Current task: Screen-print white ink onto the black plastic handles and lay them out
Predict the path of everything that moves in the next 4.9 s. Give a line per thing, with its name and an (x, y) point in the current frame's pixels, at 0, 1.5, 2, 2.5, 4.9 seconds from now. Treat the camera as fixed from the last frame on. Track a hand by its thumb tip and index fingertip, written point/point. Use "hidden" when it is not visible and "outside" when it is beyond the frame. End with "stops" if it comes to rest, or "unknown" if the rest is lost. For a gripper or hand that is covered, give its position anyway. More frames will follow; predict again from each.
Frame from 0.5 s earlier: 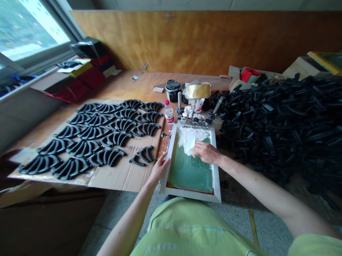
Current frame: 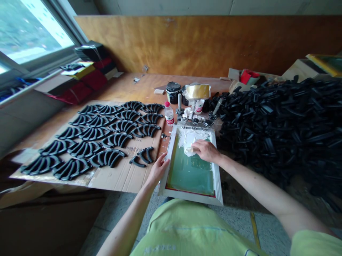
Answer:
screen-printing frame with green mesh: (191, 165) (197, 132) (202, 132) (194, 162) (199, 128)
small wooden squeegee: (192, 148) (193, 116) stops
black plastic handle: hidden hidden (196, 150) hidden (132, 176)
right hand: (193, 151)/(189, 150) (232, 140)/(234, 135) (199, 152)/(195, 150) (222, 138)/(217, 133) (225, 150)/(221, 148)

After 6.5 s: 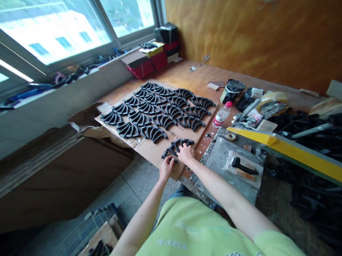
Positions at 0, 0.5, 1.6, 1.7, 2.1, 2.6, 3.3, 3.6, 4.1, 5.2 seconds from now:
screen-printing frame with green mesh: (286, 146) (286, 146) (286, 146) (286, 146) (308, 172) (290, 198) (245, 184) (246, 186) (252, 190) outside
small wooden squeegee: (266, 127) (266, 127) (266, 127) (266, 127) (266, 127) (266, 127) (252, 155) (250, 173) (253, 159) (272, 136)
roll of clear packing tape: (274, 102) (274, 102) (274, 102) (274, 102) (274, 102) (282, 99) (286, 104) stops
black plastic handle: (189, 144) (191, 142) (192, 135) stops
black plastic handle: (183, 144) (185, 143) (188, 134) stops
black plastic handle: (177, 146) (179, 145) (183, 133) stops
black plastic handle: (173, 151) (175, 150) (178, 132) stops
black plastic handle: (169, 156) (170, 154) (172, 132) stops
black plastic handle: (244, 167) (244, 167) (244, 167) (244, 167) hidden hidden hidden hidden hidden (195, 158)
left hand: (174, 159)/(173, 157) (174, 157)/(175, 157) (177, 139)/(173, 134) (178, 141)/(174, 136) (210, 139)/(208, 136) (230, 148)/(230, 150) (216, 165)/(212, 157) (216, 165)/(212, 157) (217, 165)/(212, 156) (195, 159)/(191, 169)
right hand: (178, 153)/(180, 149) (182, 150)/(183, 149) (182, 146)/(180, 140) (188, 150)/(186, 144) (230, 171)/(231, 159) (301, 186)/(289, 178) (255, 156)/(252, 155) (254, 177)/(246, 175) (253, 162)/(250, 153) (297, 184)/(290, 177)

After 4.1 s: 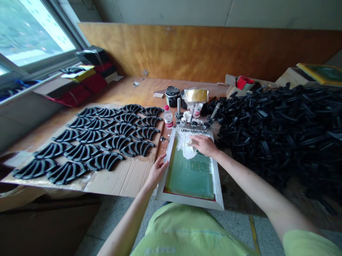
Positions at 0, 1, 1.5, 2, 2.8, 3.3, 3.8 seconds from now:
screen-printing frame with green mesh: (191, 168) (207, 137) (207, 137) (197, 161) (190, 167) (191, 168) (204, 134)
small wooden squeegee: (191, 144) (195, 122) (195, 122) (195, 122) (193, 154) (191, 139) (196, 122)
black plastic handle: hidden (151, 165) (146, 179) stops
black plastic handle: hidden hidden (203, 153) hidden hidden hidden (196, 153)
left hand: (168, 161)/(166, 155) (152, 165)/(152, 177) (152, 154)/(155, 158) (158, 147)/(167, 147) (168, 164)/(166, 159) (167, 164)/(165, 157) (160, 129)/(167, 127)
right hand: (193, 146)/(189, 140) (226, 148)/(222, 145) (206, 154)/(201, 151) (218, 146)/(213, 143) (197, 155)/(193, 157) (192, 142)/(188, 136) (204, 150)/(204, 146)

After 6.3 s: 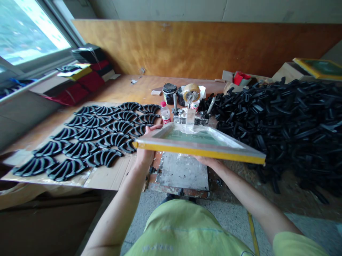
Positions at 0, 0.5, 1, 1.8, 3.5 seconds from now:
screen-printing frame with green mesh: (193, 140) (188, 161) (188, 161) (202, 125) (194, 144)
small wooden squeegee: (191, 117) (189, 129) (186, 142) (188, 114) (188, 114)
left hand: (148, 127)/(161, 128) (166, 160)/(163, 153) (166, 160)/(164, 155) (154, 122)/(161, 120) (152, 131)/(162, 132)
right hand: (194, 151)/(193, 148) (190, 131)/(188, 127) (192, 146)/(189, 147) (204, 142)/(203, 138) unknown

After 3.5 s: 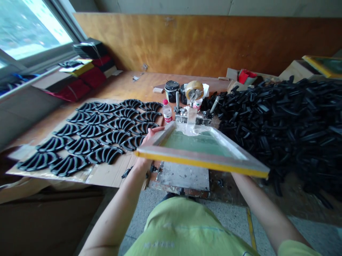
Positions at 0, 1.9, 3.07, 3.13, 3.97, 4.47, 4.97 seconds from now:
screen-printing frame with green mesh: (195, 144) (204, 125) (210, 120) (210, 120) (211, 129) (189, 160) (189, 161)
small wooden squeegee: (192, 117) (192, 117) (192, 117) (192, 117) (192, 117) (187, 128) (186, 149)
black plastic handle: hidden (194, 147) (127, 176) stops
black plastic handle: hidden hidden (224, 142) (215, 143) (192, 147) hidden hidden
left hand: (153, 131)/(163, 132) (157, 123)/(162, 119) (129, 176)/(133, 184) (130, 175)/(133, 182) (150, 120)/(165, 123) (167, 159)/(164, 152) (166, 159)/(165, 154)

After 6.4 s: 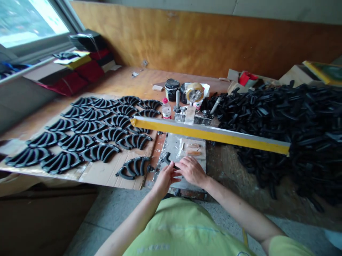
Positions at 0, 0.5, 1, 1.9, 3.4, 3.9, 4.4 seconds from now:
screen-printing frame with green mesh: (200, 132) (200, 132) (200, 132) (190, 164) (192, 163) (212, 121) (212, 121)
roll of clear packing tape: (194, 93) (194, 93) (194, 93) (197, 86) (196, 86) (193, 92) (193, 92)
black plastic handle: (170, 161) (118, 182) (116, 179) stops
black plastic handle: hidden hidden (207, 144) hidden hidden (192, 148) (133, 180)
left hand: (174, 162)/(179, 166) (118, 179)/(128, 187) (137, 168)/(141, 176) (155, 147)/(163, 148) (156, 147)/(162, 147) (158, 130)/(165, 129) (128, 179)/(135, 183)

